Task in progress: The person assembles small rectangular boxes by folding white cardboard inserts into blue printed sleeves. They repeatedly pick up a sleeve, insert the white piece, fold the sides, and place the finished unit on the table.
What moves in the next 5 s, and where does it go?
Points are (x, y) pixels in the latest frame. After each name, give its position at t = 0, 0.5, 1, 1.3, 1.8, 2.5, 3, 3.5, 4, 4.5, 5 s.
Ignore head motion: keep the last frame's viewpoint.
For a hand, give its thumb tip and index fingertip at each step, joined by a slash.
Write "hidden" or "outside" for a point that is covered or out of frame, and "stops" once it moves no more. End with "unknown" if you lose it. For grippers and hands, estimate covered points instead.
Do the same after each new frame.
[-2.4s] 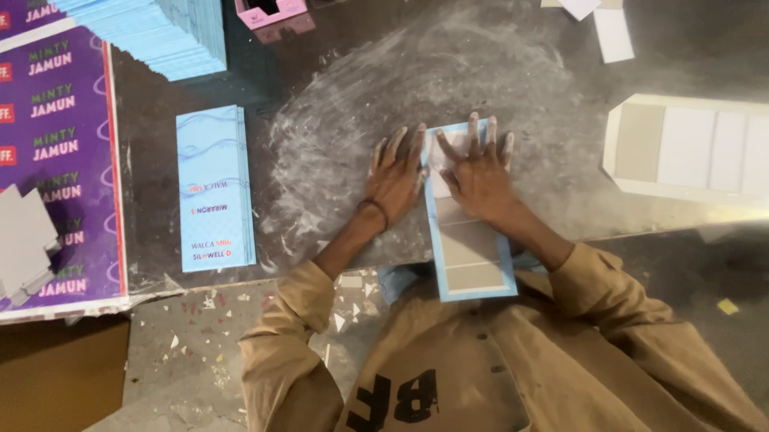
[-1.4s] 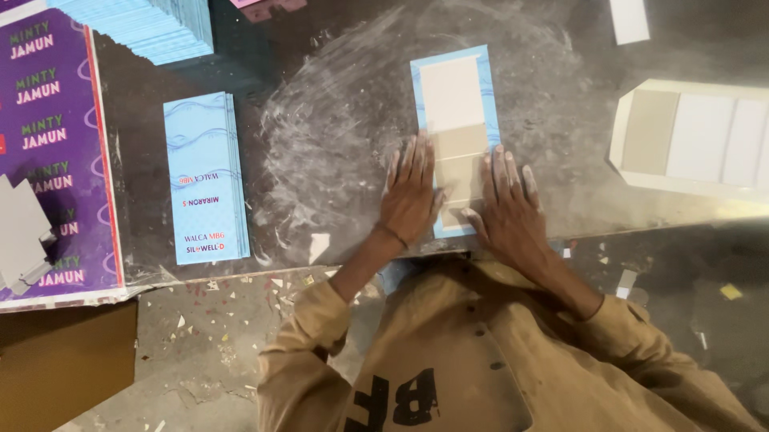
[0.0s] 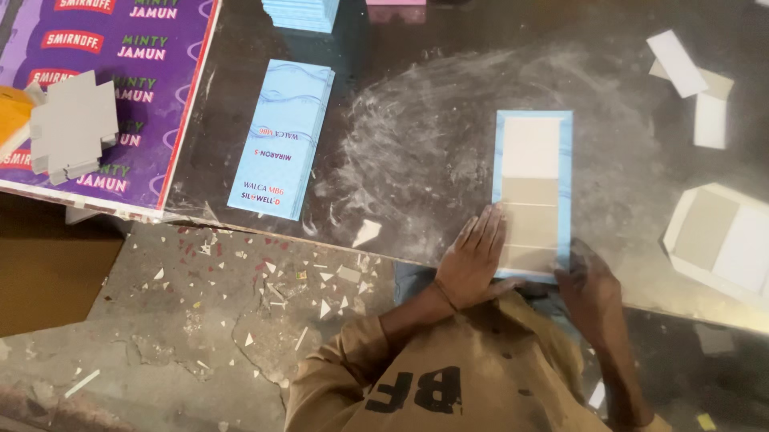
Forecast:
blue-edged cardboard box cover with grey and white panels: (532, 196) (492, 166) (278, 128) (280, 130) (307, 136) stops
cardboard box cover with white panels and cut-corner flaps: (755, 250) (755, 250) (755, 250) (755, 250) (755, 250) outside (731, 304) (648, 242) (569, 208) (546, 204) (549, 213)
left hand: (523, 280)/(502, 214) (478, 222)/(483, 199) (281, 193)/(294, 148) (307, 207)/(277, 154) (303, 195)/(266, 140) (687, 264)/(721, 239) (594, 303)/(606, 289) (595, 222)/(610, 173) (529, 194)/(542, 166) (513, 191)/(523, 159) (500, 199)/(505, 171)
right hand: (566, 267)/(574, 244) (507, 248)/(495, 233) (498, 269)/(486, 249) (499, 273)/(487, 252) (606, 281)/(593, 276) (756, 351)/(766, 353) (753, 346)/(749, 347) (653, 280)/(660, 280) (655, 229)/(682, 199) (589, 201)/(594, 178) (588, 210)/(581, 181)

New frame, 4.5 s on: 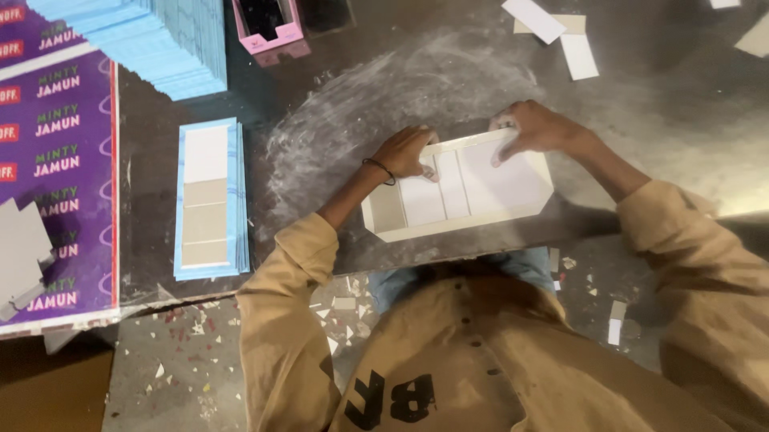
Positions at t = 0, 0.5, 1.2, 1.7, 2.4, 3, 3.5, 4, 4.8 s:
cardboard box cover with white panels and cut-corner flaps: (458, 184) (460, 188) (460, 183) (455, 184) (460, 195) (426, 195) (438, 178) (443, 176) (445, 177)
left hand: (434, 180)/(432, 148) (424, 191)/(419, 164) (392, 208)/(388, 176) (386, 204)/(377, 175) (410, 198)/(405, 206) (454, 269)/(450, 270) (430, 177)/(422, 146) (421, 181)/(419, 147) (388, 192)/(377, 164)
right hand: (498, 167)/(497, 145) (501, 175)/(487, 151) (443, 202)/(448, 164) (506, 168)/(517, 137) (528, 246)/(498, 244) (484, 204)/(473, 168) (487, 157)/(471, 130) (477, 163)/(477, 138) (482, 163)/(482, 140)

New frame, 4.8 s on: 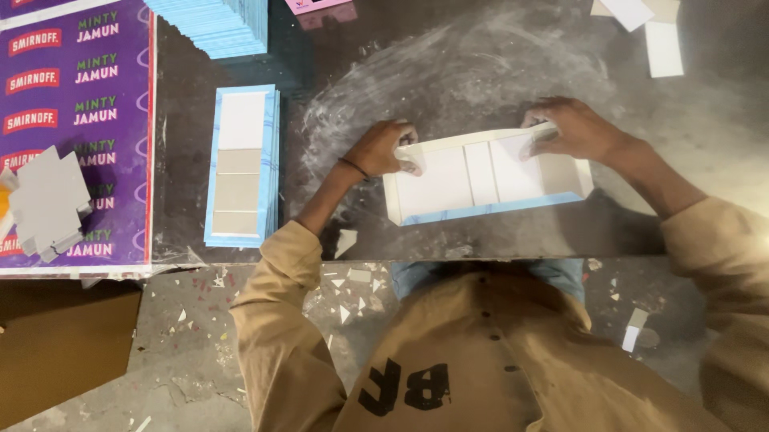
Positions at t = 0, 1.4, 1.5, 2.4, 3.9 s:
left hand: (418, 176)/(410, 145) (405, 190)/(398, 160) (407, 188)/(399, 158) (436, 189)/(398, 158) (460, 91)/(472, 102)
right hand: (525, 157)/(529, 131) (517, 168)/(540, 127) (528, 165)/(553, 126) (528, 155)/(553, 120) (515, 171)/(509, 156)

